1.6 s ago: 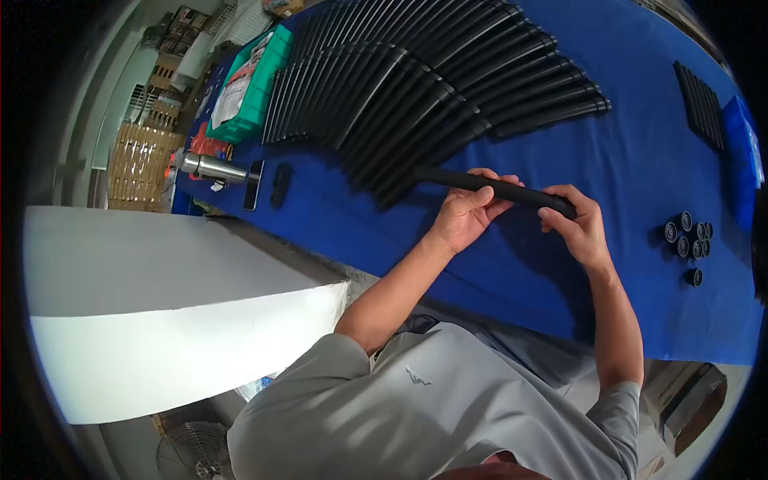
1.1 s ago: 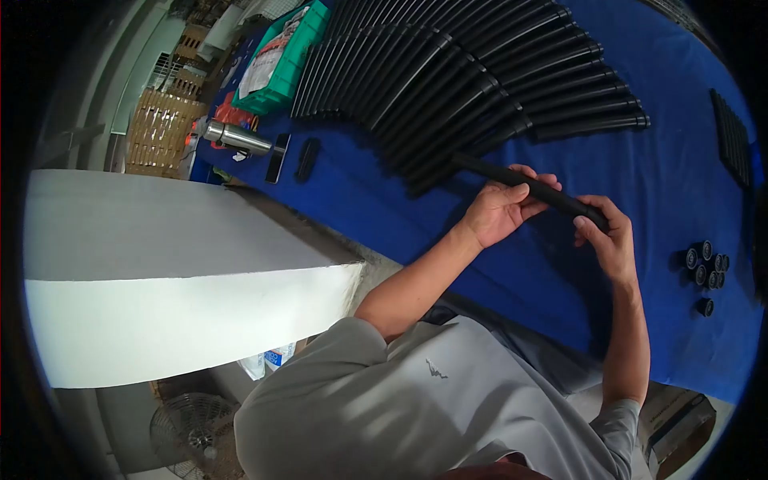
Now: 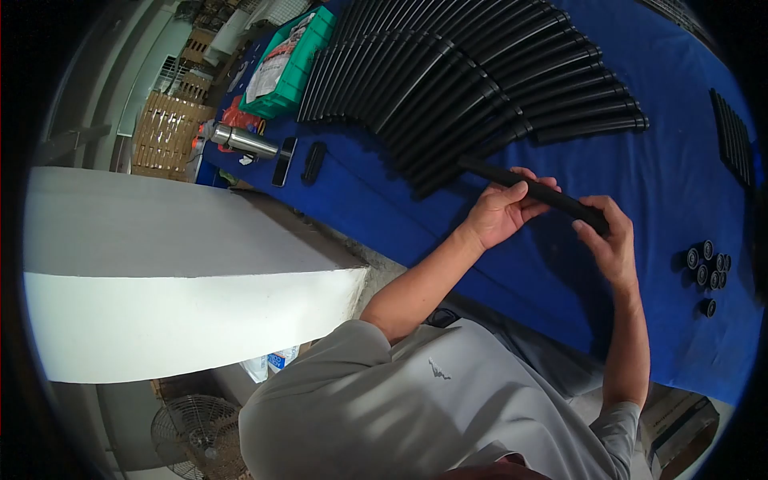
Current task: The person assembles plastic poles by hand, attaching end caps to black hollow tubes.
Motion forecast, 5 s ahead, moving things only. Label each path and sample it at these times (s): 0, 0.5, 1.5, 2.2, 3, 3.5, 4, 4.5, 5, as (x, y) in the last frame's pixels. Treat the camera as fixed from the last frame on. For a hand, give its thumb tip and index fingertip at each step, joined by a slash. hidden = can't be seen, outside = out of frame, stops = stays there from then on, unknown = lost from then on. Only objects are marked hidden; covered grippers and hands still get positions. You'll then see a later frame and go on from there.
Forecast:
black hollow tube: (534, 188) (535, 187) (537, 188) (538, 188) (537, 189) (533, 190) (547, 199) (466, 149) (460, 146)
round black end cap: (600, 223) (598, 223) (604, 216) (606, 216) (606, 217) (604, 212) (610, 211) (517, 126) (513, 124)
left hand: (523, 183)/(533, 175) (523, 181)/(533, 172) (525, 185)/(535, 175) (526, 184)/(536, 173) (526, 187)/(534, 174) (526, 188)/(538, 176) (555, 219)/(569, 196) (459, 143)/(453, 124) (467, 137)/(462, 115)
right hand: (579, 220)/(583, 201) (581, 214)/(585, 197) (584, 216)/(590, 199) (588, 214)/(590, 199) (583, 217)/(586, 201) (588, 212)/(589, 200) (601, 210)/(599, 204) (597, 210)/(599, 176) (593, 207)/(593, 181)

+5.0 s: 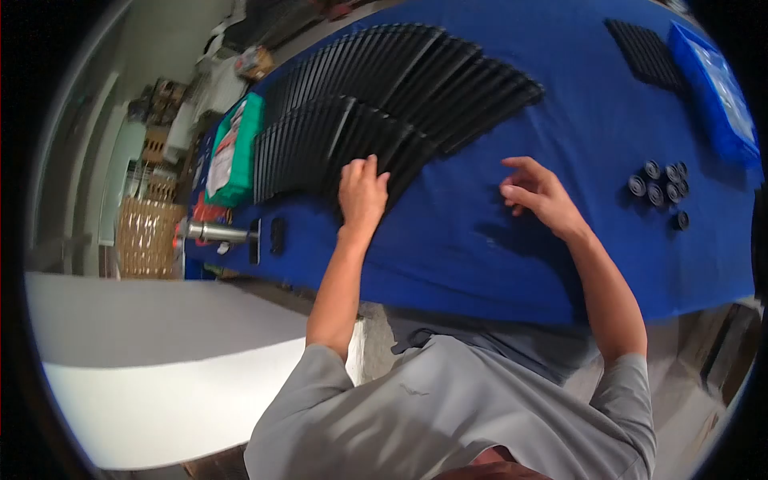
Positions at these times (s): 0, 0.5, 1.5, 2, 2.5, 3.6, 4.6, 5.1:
black hollow tube: (623, 47) (623, 47) (620, 39) (609, 38) (555, 138) (478, 184) (401, 239) (463, 227)
black hollow tube: (630, 49) (630, 49) (630, 45) (619, 42) (572, 138) (491, 195) (537, 148) (536, 150)
round black end cap: (636, 186) (636, 186) (636, 186) (636, 186) (636, 186) (577, 157) stops
left hand: (383, 175)/(373, 158) (462, 166)/(459, 150) (637, 66)/(639, 60) (630, 67)/(628, 58) (546, 192)/(566, 176) (466, 210)/(462, 185) (399, 257)/(402, 229) (462, 258)/(465, 260)
right hand: (501, 188)/(499, 166) (507, 192)/(503, 180) (524, 196)/(525, 191) (522, 199)/(525, 196) (573, 198)/(564, 203) (581, 162)/(577, 123) (529, 173)/(516, 154) (483, 243)/(468, 216)

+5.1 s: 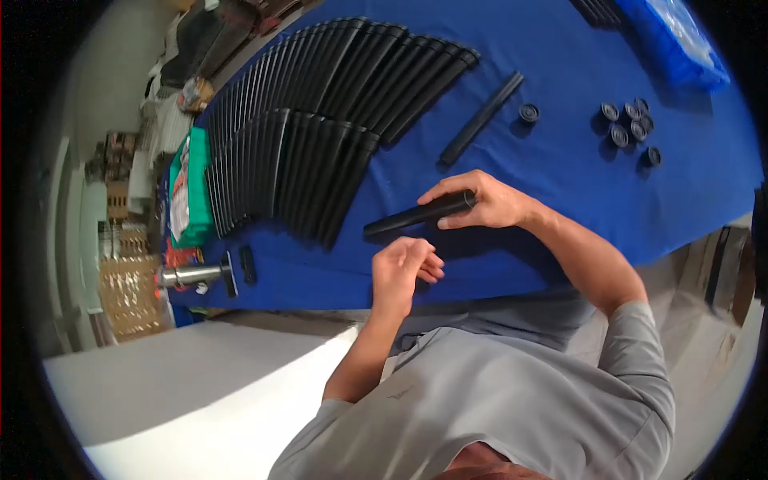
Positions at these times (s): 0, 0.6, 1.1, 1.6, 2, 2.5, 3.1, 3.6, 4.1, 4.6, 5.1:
black hollow tube: (420, 214) (431, 208) (387, 222) (429, 214) (427, 222) (430, 215) (381, 190) (374, 208) (374, 212) (392, 203) (391, 205)
round black end cap: (528, 114) (528, 114) (528, 114) (528, 114) (528, 114) (528, 114) (525, 108) (446, 186) (446, 191) (456, 188) (456, 190)
left hand: (426, 246)/(430, 247) (422, 236)/(420, 220) (405, 238)/(394, 208) (424, 221)/(410, 204) (425, 239)/(413, 218) (426, 243)/(465, 241) (410, 189)/(407, 172) (407, 203)/(395, 188) (408, 205)/(397, 191) (383, 212)/(381, 193) (388, 210)/(384, 194)
right hand: (444, 226)/(422, 201) (453, 223)/(434, 204) (453, 251)/(428, 212) (455, 222)/(431, 204) (456, 230)/(422, 209) (451, 223)/(441, 200) (517, 127)/(511, 106) (440, 198)/(433, 179) (439, 205)/(435, 183) stops

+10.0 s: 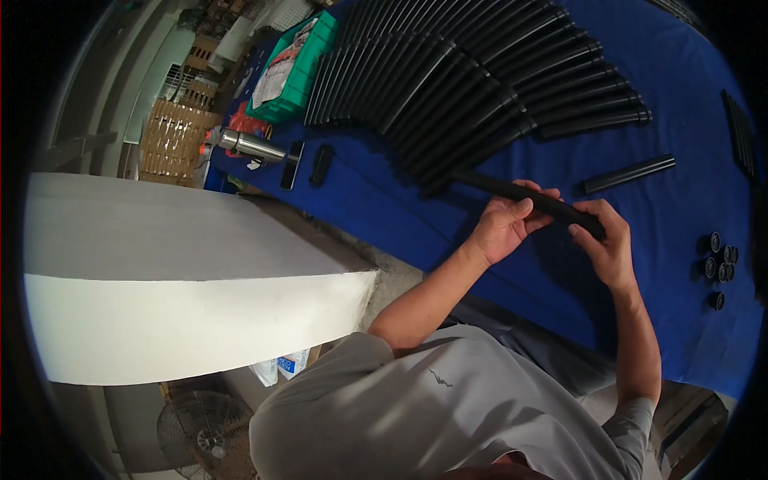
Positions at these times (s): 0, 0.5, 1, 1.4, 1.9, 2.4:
black hollow tube: (530, 197) (534, 201) (539, 200) (545, 200) (550, 203) (589, 215)
round black end cap: (596, 227) (599, 227) (595, 235) (599, 227) (615, 218) (644, 202)
left hand: (528, 200)/(535, 186) (524, 201)/(534, 188) (523, 198)/(532, 184) (522, 197)/(532, 183) (536, 219)/(542, 186) (585, 232)/(594, 203)
right hand: (573, 231)/(578, 209) (576, 235)/(579, 211) (574, 235)/(583, 212) (581, 234)/(584, 213) (595, 217)/(594, 203) (632, 196)/(629, 190)

